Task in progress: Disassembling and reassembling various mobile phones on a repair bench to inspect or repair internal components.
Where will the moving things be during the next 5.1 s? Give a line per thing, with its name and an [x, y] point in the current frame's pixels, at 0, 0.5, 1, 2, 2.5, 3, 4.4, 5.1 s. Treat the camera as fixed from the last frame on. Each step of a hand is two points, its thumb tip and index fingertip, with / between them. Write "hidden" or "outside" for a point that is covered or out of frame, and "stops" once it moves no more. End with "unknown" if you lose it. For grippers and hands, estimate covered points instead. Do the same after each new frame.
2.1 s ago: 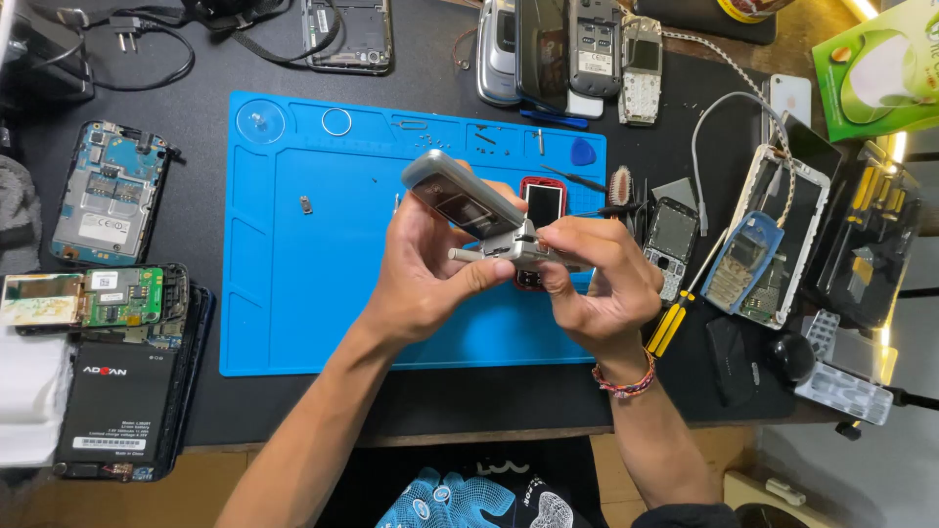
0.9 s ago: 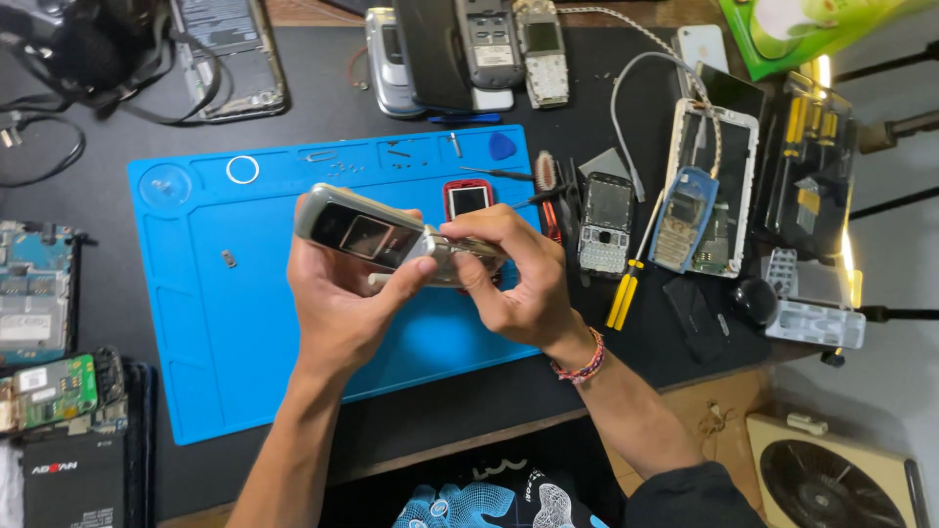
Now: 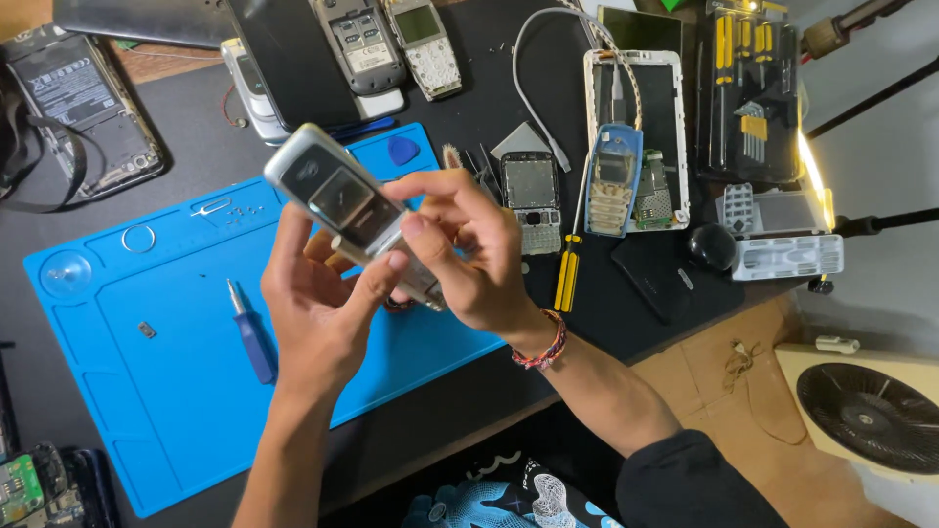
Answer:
silver flip phone with screen and keypad frame: [361, 217] [516, 148] [625, 194] [413, 209] [323, 218] [308, 207] [215, 180] [232, 179]
white phone back housing with antenna: [408, 276] [533, 200] [603, 257] [430, 267] [342, 287] [319, 287] [279, 274] [294, 274]
green circuit board with metal shields and white keypad side: [654, 188] [654, 188] [654, 188] [546, 213] [386, 248] [416, 208] [362, 230] [356, 242]
left hand: [398, 257]/[362, 205] [484, 172]/[481, 116] [614, 187]/[639, 158] [379, 206]/[468, 189] [291, 233]/[341, 166] [285, 226]/[329, 157] [201, 202]/[262, 159] [225, 208]/[279, 177]
right hand: [407, 221]/[387, 195] [508, 178]/[523, 151] [693, 223]/[724, 182] [606, 216]/[634, 174] [320, 202]/[333, 150] [403, 160]/[408, 140] [344, 256]/[321, 203] [339, 259]/[314, 224]

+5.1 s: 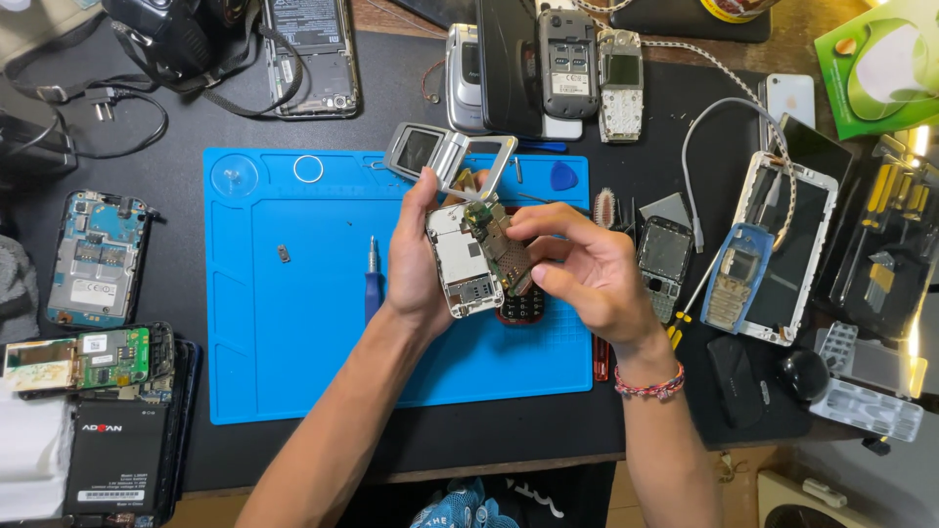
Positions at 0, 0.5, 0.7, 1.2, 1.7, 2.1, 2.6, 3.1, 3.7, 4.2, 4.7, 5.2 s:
silver flip phone with screen and keypad frame: [449, 158] [454, 158] [454, 159] [454, 160] [456, 161] [460, 161] [464, 169] stops
green circuit board with metal shields and white keypad side: [500, 246] [502, 243] [501, 242] [511, 242] [513, 241] [545, 228] [553, 223] [554, 226] [552, 230] [546, 232] [548, 237] [557, 234]
left hand: [436, 182]/[485, 170] [434, 176]/[491, 181] [436, 175]/[489, 178] [442, 179]/[493, 173] [437, 180]/[483, 164] [434, 176]/[503, 198] [436, 159]/[502, 193] [447, 181]/[503, 175] [443, 182]/[494, 151] stops
right hand: [527, 270]/[516, 229] [506, 285]/[519, 224] [505, 282]/[519, 220] [513, 270]/[528, 215] [510, 273]/[527, 216] [530, 259]/[555, 207] [535, 248]/[561, 201] [536, 251]/[566, 207] [541, 264]/[567, 214] [575, 225]/[541, 230] [593, 228]/[541, 211] [561, 236]/[564, 243]

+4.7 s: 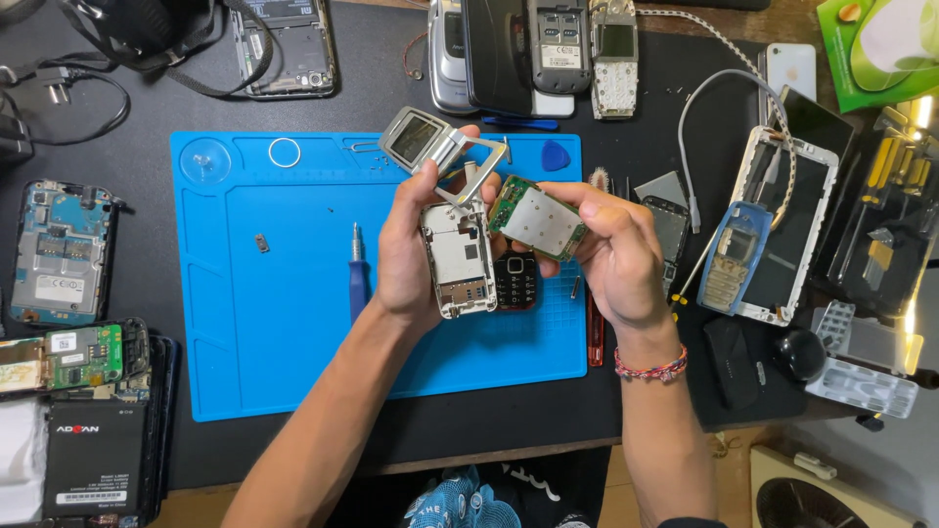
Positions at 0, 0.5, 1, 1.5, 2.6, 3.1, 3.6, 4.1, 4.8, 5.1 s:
green circuit board with metal shields and white keypad side: [538, 220] [548, 217] [518, 240] [508, 244] [516, 238] [552, 246] [488, 262] [467, 251] [450, 253] [459, 261]
left hand: [429, 165]/[480, 132] [426, 166]/[481, 131] [464, 198]/[479, 133] [447, 195]/[471, 132] [445, 179]/[473, 134] [422, 164]/[493, 198] [441, 156]/[480, 176] [421, 148]/[484, 173] [416, 158]/[483, 186] [417, 158]/[481, 186]
right hand: [586, 210]/[531, 193] [552, 219]/[555, 227] [529, 232]/[564, 199] [510, 264]/[633, 158] [523, 251]/[598, 231] [543, 259]/[576, 270] [510, 286]/[518, 304] [485, 296]/[490, 277] [465, 300]/[458, 286] [487, 304]/[487, 294]

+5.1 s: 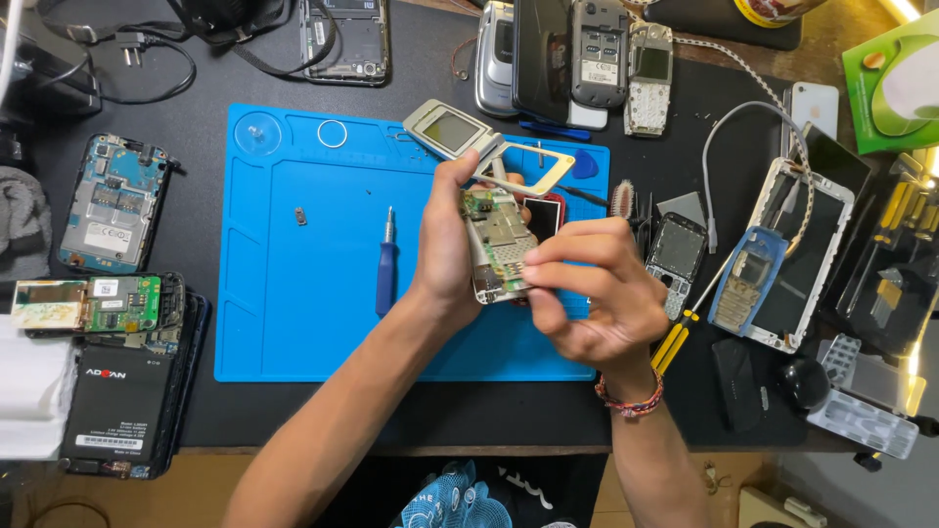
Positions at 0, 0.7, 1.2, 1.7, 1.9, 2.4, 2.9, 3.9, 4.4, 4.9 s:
silver flip phone with screen and keypad frame: [484, 145] [476, 144] [475, 149] [495, 150] [504, 149] [488, 139] [492, 125] [500, 95] [501, 83] [504, 95]
white phone back housing with antenna: [490, 264] [489, 260] [489, 255] [509, 262] [512, 262] [509, 255] [507, 256] [532, 239] [541, 232] [544, 236]
green circuit board with metal shields and white keypad side: [502, 241] [510, 237] [492, 249] [510, 265] [513, 265] [509, 258] [507, 259] [531, 240] [536, 235] [537, 243]
left hand: [467, 146]/[520, 181] [469, 148]/[517, 180] [451, 158]/[522, 192] [463, 165]/[536, 211] [472, 169]/[537, 206] [475, 183]/[509, 182] [478, 182]/[511, 153] [548, 213]/[507, 133] [546, 215]/[507, 122] [528, 197]/[506, 132]
right hand: [524, 283]/[524, 274] [544, 277]/[541, 247] [501, 303]/[509, 287] [521, 266]/[543, 229] [518, 258]/[542, 206] [491, 279]/[526, 214] [496, 281]/[535, 230] [550, 236]/[562, 194] [547, 238]/[566, 198] [547, 233]/[561, 211]

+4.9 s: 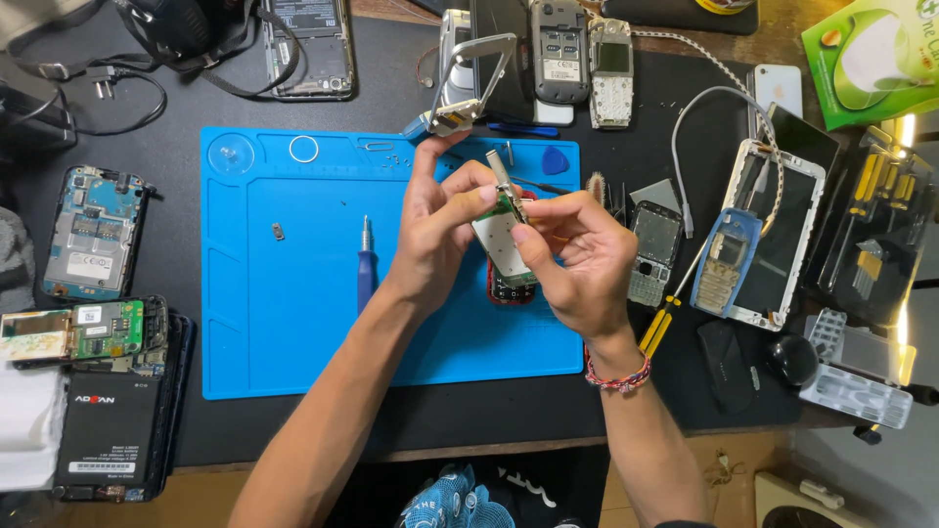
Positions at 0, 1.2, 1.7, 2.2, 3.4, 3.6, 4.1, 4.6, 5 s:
silver flip phone with screen and keypad frame: [459, 95] [444, 119] [431, 118] [431, 131] [454, 148] [450, 147] [446, 146] [455, 166] [457, 208]
white phone back housing with antenna: [511, 229] [506, 241] [509, 217] [509, 222] [523, 196] [525, 199] [533, 193] [536, 201] [551, 202]
green circuit board with metal shields and white keypad side: [505, 236] [505, 242] [509, 224] hidden [526, 204] [528, 206] [534, 200] [536, 208] [532, 210]
left hand: [491, 192]/[468, 131] [499, 199]/[456, 141] [415, 145]/[447, 138] [405, 149]/[444, 130] [483, 184]/[475, 146] [480, 183]/[472, 149] [523, 213]/[477, 146] [523, 219]/[488, 155] [550, 248]/[505, 211]
right hand: [512, 226]/[524, 203] [516, 221]/[515, 205] [525, 218]/[525, 201] [517, 227]/[523, 212] [536, 206]/[542, 189] [538, 209]/[544, 192] [543, 206]/[550, 186] [547, 207]/[554, 185] [547, 223]/[558, 228]

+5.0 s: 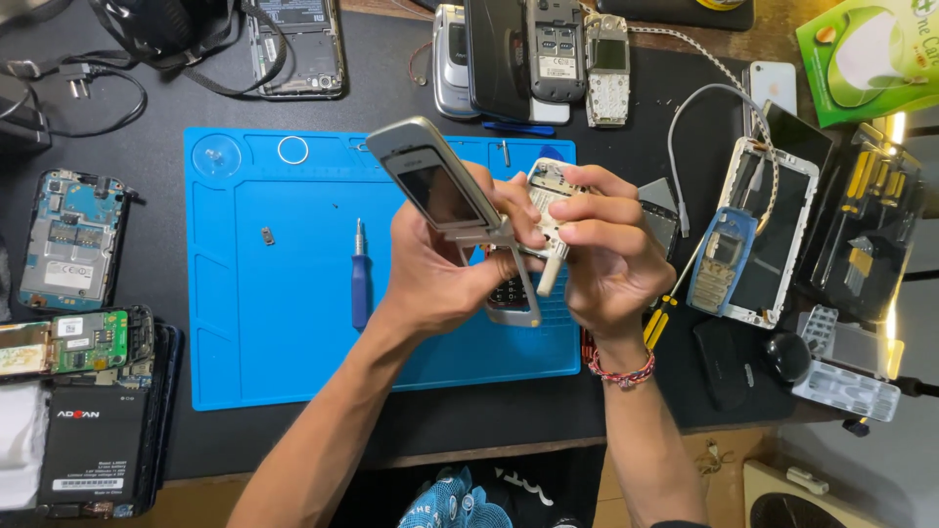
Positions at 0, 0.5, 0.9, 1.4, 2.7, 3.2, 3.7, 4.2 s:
silver flip phone with screen and keypad frame: [458, 217] [463, 234] [456, 218] [452, 218] [456, 205] [456, 199] [452, 194] [441, 188]
white phone back housing with antenna: [555, 210] [559, 206] [523, 215] [517, 214] [535, 241] [546, 229] [531, 228] [522, 214]
green circuit board with metal shields and white keypad side: [533, 217] [528, 220] [524, 222] [519, 221] [533, 247] [544, 232] [529, 231] [521, 216]
left hand: [554, 257]/[507, 220] [560, 252]/[496, 231] [539, 233]/[474, 219] [536, 219]/[484, 219] [519, 217]/[491, 192] [526, 208]/[489, 189] [518, 201]/[479, 184] [498, 190]/[470, 180]
right hand: [549, 230]/[560, 236] [570, 219]/[571, 243] [548, 225]/[554, 203] [539, 224]/[545, 198] [544, 226]/[543, 196] [564, 208]/[568, 182] [552, 208]/[556, 176] [532, 236]/[530, 197]

